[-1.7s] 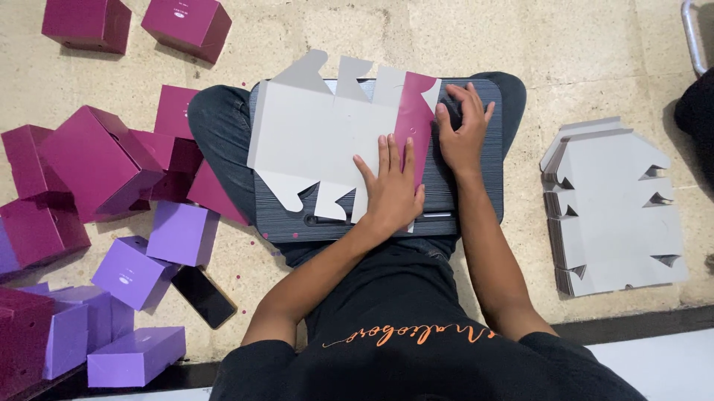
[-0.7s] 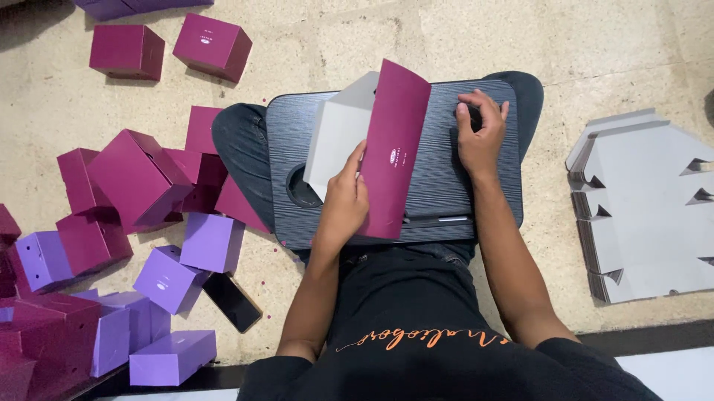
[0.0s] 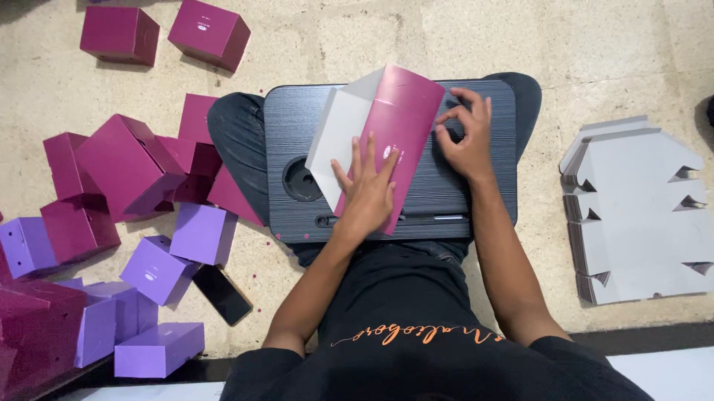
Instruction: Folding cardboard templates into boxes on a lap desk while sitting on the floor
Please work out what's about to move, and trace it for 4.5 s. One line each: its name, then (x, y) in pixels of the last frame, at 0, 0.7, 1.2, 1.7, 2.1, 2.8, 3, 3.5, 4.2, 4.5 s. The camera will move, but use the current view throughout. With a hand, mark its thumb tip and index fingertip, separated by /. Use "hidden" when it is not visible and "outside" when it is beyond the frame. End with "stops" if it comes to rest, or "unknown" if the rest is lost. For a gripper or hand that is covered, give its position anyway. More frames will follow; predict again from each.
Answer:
magenta and grey cardboard box template: (382, 145) (379, 129) (380, 129) (382, 129) (387, 109) (388, 114) (390, 110) (380, 143) (386, 115) (386, 112)
left hand: (391, 183)/(398, 152) (409, 173)/(393, 127) (412, 174)/(394, 129) (417, 170)/(398, 127) (422, 152)/(400, 111) (422, 156)/(402, 114) (423, 153)/(402, 111) (414, 186)/(395, 145) (409, 162)/(411, 146) (404, 166)/(406, 159)
right hand: (436, 126)/(439, 123) (408, 161)/(412, 125) (412, 146)/(417, 119) (417, 136)/(421, 112) (420, 135)/(421, 111) (422, 133)/(422, 110) (422, 132)/(422, 110) (425, 130)/(425, 107) (419, 132)/(428, 129) (422, 126)/(432, 126)

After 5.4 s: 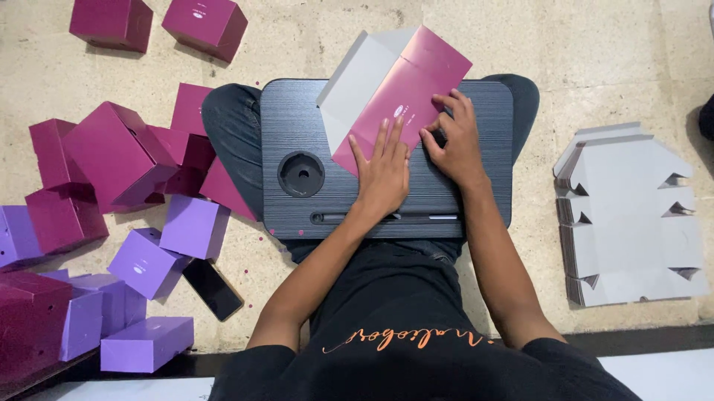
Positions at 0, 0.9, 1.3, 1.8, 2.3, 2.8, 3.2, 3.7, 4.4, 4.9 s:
magenta and grey cardboard box template: (393, 102) (390, 105) (374, 136) (393, 107) (373, 134) (371, 131) (368, 127) (407, 90) (427, 86) (405, 114)
left hand: (405, 160)/(406, 154) (400, 164)/(402, 160) (391, 195)/(392, 192) (403, 165)/(405, 160) (389, 191)/(390, 189) (378, 182)/(369, 151) (374, 164)/(352, 107) (363, 114)/(362, 90) (398, 173)/(407, 170) (383, 157)/(384, 189)
right hand: (421, 128)/(431, 128) (423, 127)/(432, 127) (426, 125)/(433, 125) (424, 126)/(433, 127) (429, 122)/(437, 122) (426, 125)/(433, 119) (423, 128)/(435, 109) (403, 158)/(403, 155) (415, 143)/(407, 159) (387, 160)/(393, 173)

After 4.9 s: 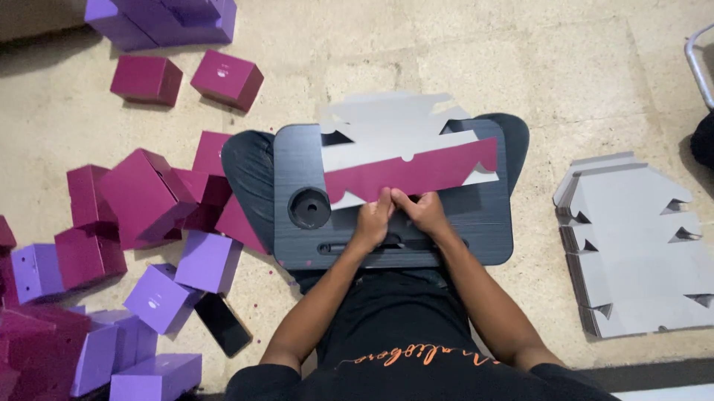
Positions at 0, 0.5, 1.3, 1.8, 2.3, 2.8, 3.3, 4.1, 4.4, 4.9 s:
magenta and grey cardboard box template: (406, 151) (408, 151) (405, 154) (376, 148) (390, 156) (372, 153) (442, 126) (425, 170) (409, 157) (390, 202)
left hand: (387, 191)/(389, 221) (392, 191)/(398, 219) (373, 207)/(310, 169) (362, 208)/(361, 198) (332, 178)/(340, 190) (350, 205)/(344, 231) (357, 193)/(358, 184) (375, 200)/(360, 170) (371, 189)/(331, 163) (341, 230)/(336, 222)
right hand: (391, 193)/(397, 206) (437, 173)/(407, 206) (460, 158)/(436, 180) (456, 183)/(411, 194) (394, 202)/(388, 196) (385, 177)/(384, 185) (416, 155)/(412, 159) (373, 191)/(375, 171) (372, 194)/(379, 184) (374, 197)/(372, 178)

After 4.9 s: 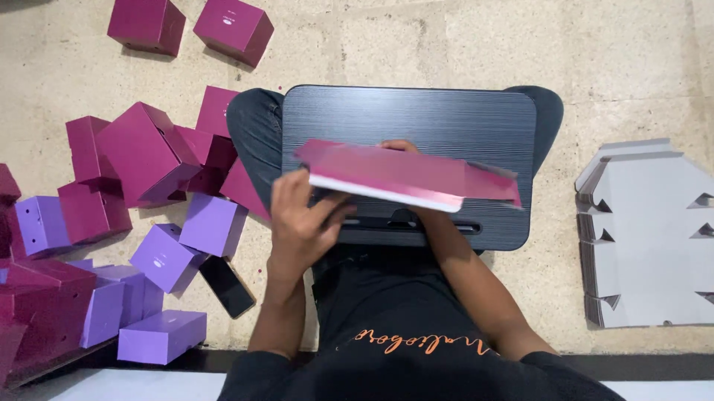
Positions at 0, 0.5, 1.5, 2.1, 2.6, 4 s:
magenta and grey cardboard box template: (404, 176) (414, 157) (418, 113) (417, 113) (408, 117) (379, 139)
left hand: (351, 204)/(347, 196) (355, 200)/(370, 188) (379, 155)/(379, 190) (393, 158)/(389, 182) (372, 154)/(375, 186) (385, 163)/(383, 189)
right hand: (385, 169)/(385, 148) (371, 191)/(379, 172) (385, 160)/(394, 152) (390, 158)/(393, 171) (410, 148)/(389, 172) (399, 156)/(407, 170)

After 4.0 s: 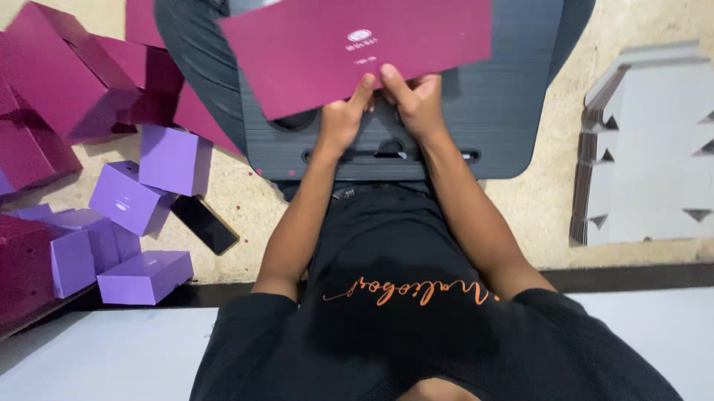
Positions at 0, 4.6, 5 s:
magenta and grey cardboard box template: (359, 42) (386, 101) (377, 101)
left hand: (368, 78)/(367, 112) (431, 115)/(423, 73) (431, 119)/(425, 65)

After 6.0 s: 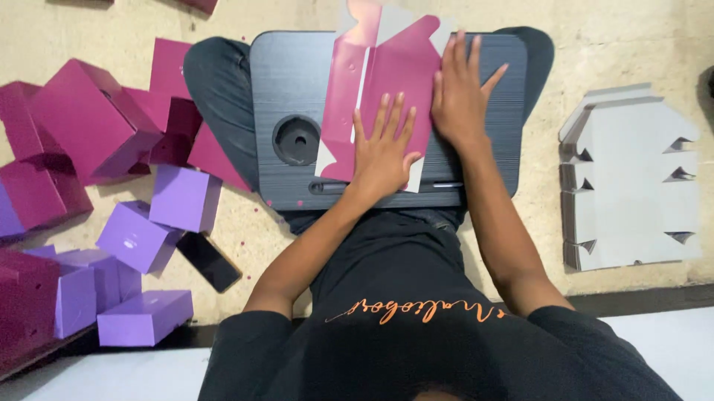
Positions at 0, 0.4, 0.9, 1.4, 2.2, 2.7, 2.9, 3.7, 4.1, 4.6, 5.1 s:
left hand: (420, 156)/(416, 107) (419, 162)/(418, 116) (420, 163)/(417, 115) (423, 152)/(415, 110) (423, 152)/(415, 110) (424, 150)/(414, 110) (425, 150)/(415, 110) (424, 151)/(415, 107) (424, 152)/(415, 110) (425, 147)/(417, 105) (395, 129)/(374, 80)
right hand: (439, 73)/(451, 39) (426, 140)/(440, 109) (439, 82)/(458, 50) (425, 144)/(435, 114) (433, 83)/(447, 56) (423, 128)/(447, 80) (425, 118)/(454, 72) (438, 70)/(464, 29) (428, 116)/(453, 78) (441, 58)/(466, 25) (397, 163)/(430, 113)

